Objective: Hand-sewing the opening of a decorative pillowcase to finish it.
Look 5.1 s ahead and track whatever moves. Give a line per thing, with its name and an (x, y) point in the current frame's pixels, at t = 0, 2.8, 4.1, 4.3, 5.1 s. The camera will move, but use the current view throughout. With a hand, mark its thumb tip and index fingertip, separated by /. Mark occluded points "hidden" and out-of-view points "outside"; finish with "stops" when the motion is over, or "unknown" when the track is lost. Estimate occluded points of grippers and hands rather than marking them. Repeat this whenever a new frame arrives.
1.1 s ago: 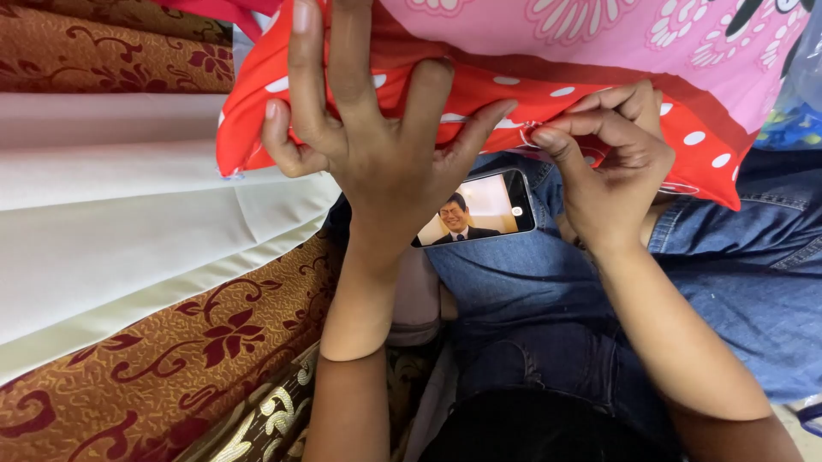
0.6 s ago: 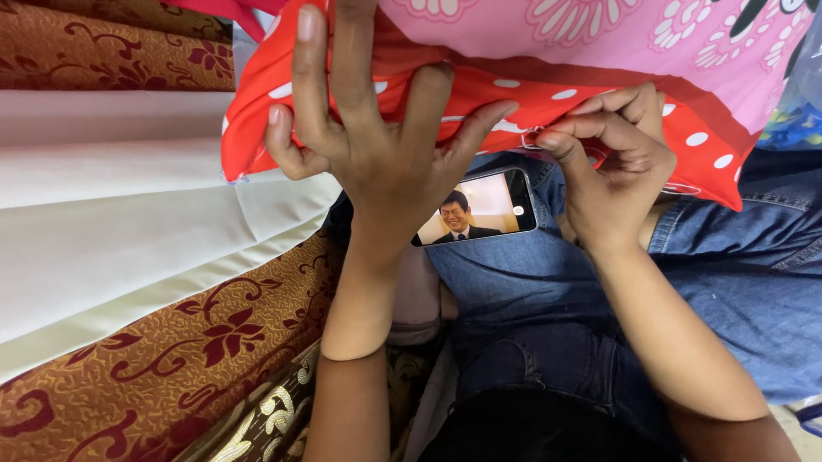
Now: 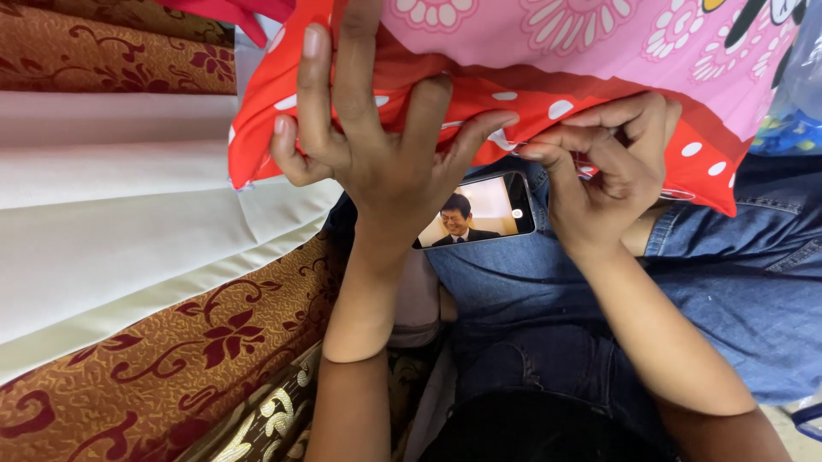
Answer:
red and pink cartoon pillow: (514, 71) (544, 74) (529, 74) (540, 73) (530, 71)
sewing needle with white thread: (516, 148) hidden (670, 251) (680, 231) hidden
left hand: (509, 117)/(434, 103) (497, 157)/(506, 145) (481, 185)/(514, 193) (467, 208)/(513, 217) (491, 148)/(505, 151)
right hand: (531, 141)/(531, 137) outside (676, 255)/(668, 256) (675, 235)/(702, 232) (730, 214)/(729, 214)

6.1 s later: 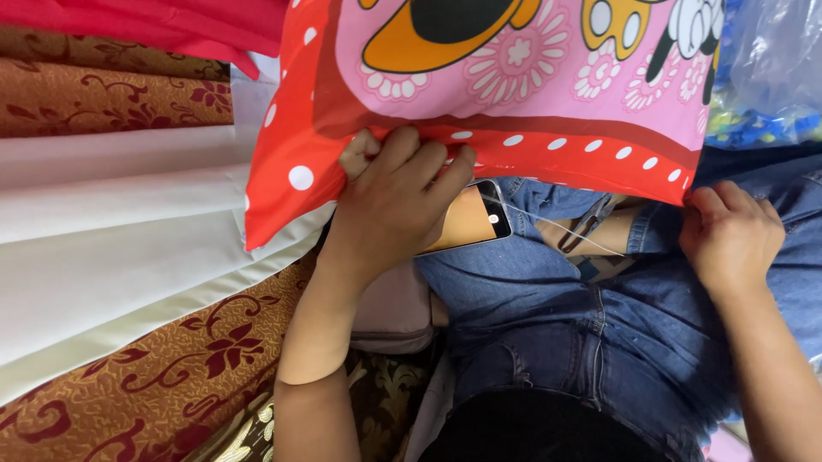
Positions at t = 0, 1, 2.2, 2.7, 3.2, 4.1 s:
left hand: (445, 161)/(450, 163) (453, 254)/(474, 246) (393, 310)/(436, 307) (400, 359)/(455, 326) (464, 314)/(477, 288) (415, 164)/(442, 169)
right hand: (697, 209)/(693, 203) (648, 235)/(675, 227) unknown

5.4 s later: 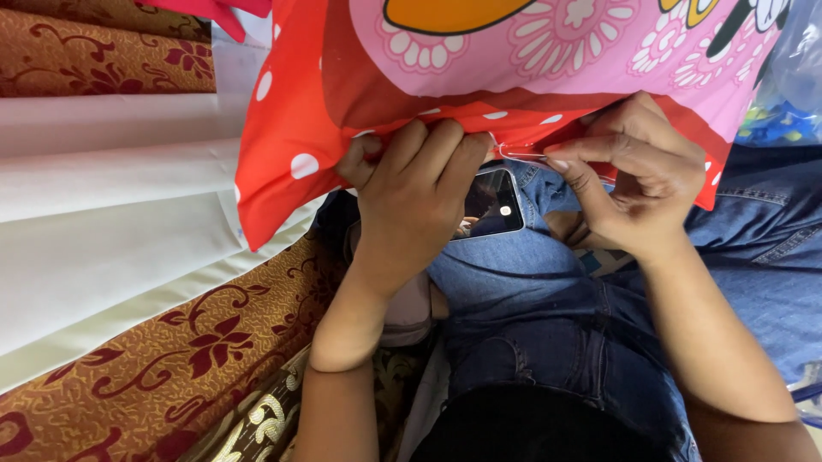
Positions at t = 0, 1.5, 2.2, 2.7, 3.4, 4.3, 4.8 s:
red and pink cartoon pillow: (501, 71) (501, 70) (501, 72) (502, 66) (505, 62) (513, 65) (537, 64)
sewing needle with white thread: (532, 155) (524, 150) (515, 153) (507, 156) (509, 163) hidden hidden
left hand: (454, 135)/(473, 152) (443, 150)/(481, 150) (455, 140)/(476, 143) (452, 150)/(483, 144) (436, 165)/(470, 155) (461, 205)/(460, 194) (524, 267)/(536, 238)
right hand: (551, 150)/(556, 149) (545, 141)/(543, 148) (534, 147)/(534, 152) (520, 150)/(525, 155) (521, 156)/(519, 162) (491, 183)/(486, 179) outside

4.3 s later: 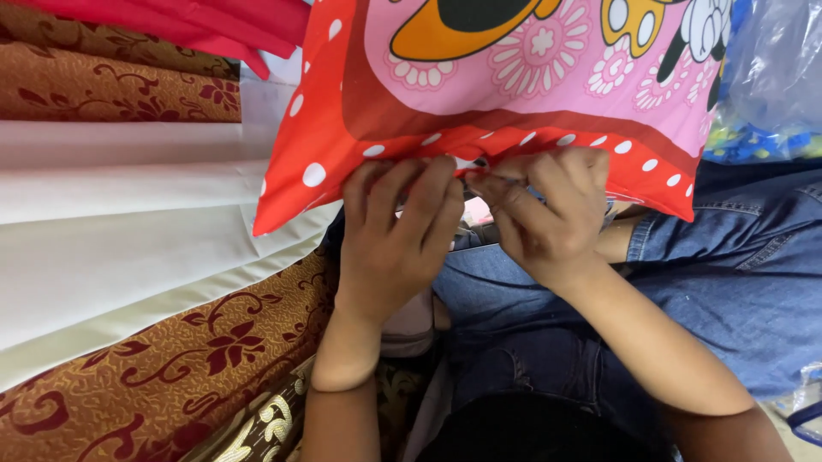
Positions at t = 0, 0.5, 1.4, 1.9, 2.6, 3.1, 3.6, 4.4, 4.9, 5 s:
red and pink cartoon pillow: (495, 83) (513, 82) (518, 74) (502, 68) (490, 72) (486, 74) (479, 73) stops
sewing needle with white thread: hidden hidden hidden (525, 162) (514, 153) (513, 143) (512, 139) (509, 137) stops
left hand: (455, 194)/(454, 187) (510, 248)/(520, 225) (474, 188)/(488, 185) (423, 145)/(446, 146) (392, 127)/(417, 148) (396, 119)/(415, 144) (392, 102)/(417, 121) (385, 101)/(415, 114) stops
right hand: (481, 179)/(476, 176) outside unknown

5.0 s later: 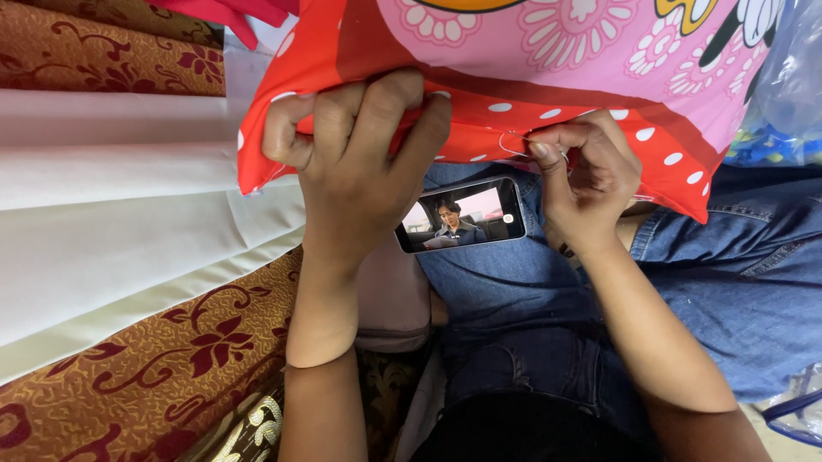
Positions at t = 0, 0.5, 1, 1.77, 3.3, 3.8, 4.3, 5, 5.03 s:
red and pink cartoon pillow: (503, 68) (508, 71) (517, 72) (517, 81) (548, 96) (553, 94) (540, 82) (520, 82) (518, 83)
sewing needle with white thread: (524, 137) (522, 140) (523, 142) (506, 157) hidden hidden hidden (522, 163) (521, 162)
left hand: (402, 95)/(434, 111) (419, 90)/(441, 108) (450, 99)/(462, 140) (459, 143)/(483, 163) (492, 221)/(492, 228) (494, 228)/(493, 233) (482, 174)/(494, 170) (464, 155)/(486, 145) (464, 152)/(486, 146)
right hand: (541, 134)/(537, 140) (540, 134)/(535, 142) (539, 136)/(535, 142) (514, 150)/(523, 151) unknown

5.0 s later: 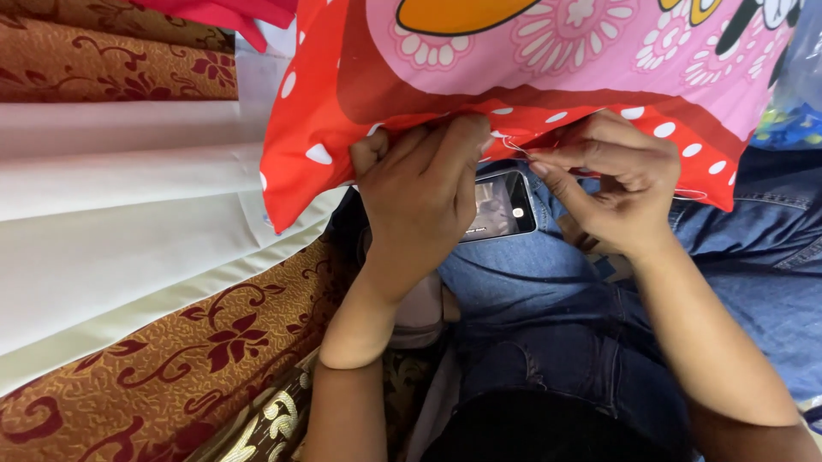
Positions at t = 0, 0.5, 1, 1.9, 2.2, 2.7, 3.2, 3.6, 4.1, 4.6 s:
left hand: (458, 143)/(480, 137) (471, 130)/(478, 137) (471, 132)/(475, 145) (469, 137)/(477, 147) (468, 139)/(477, 147) (474, 141)/(478, 146) (477, 136)/(474, 138) (475, 135)/(477, 138) (460, 141)/(477, 153) (445, 172)/(473, 160)
right hand: (530, 160)/(533, 151) (526, 160)/(527, 148) (523, 162)/(523, 150) (549, 147)/(531, 144) (551, 145)/(530, 146) (540, 146)/(531, 144) (540, 144)/(532, 142) (551, 143)/(531, 146) (547, 146)/(528, 149) (536, 140)/(525, 153)

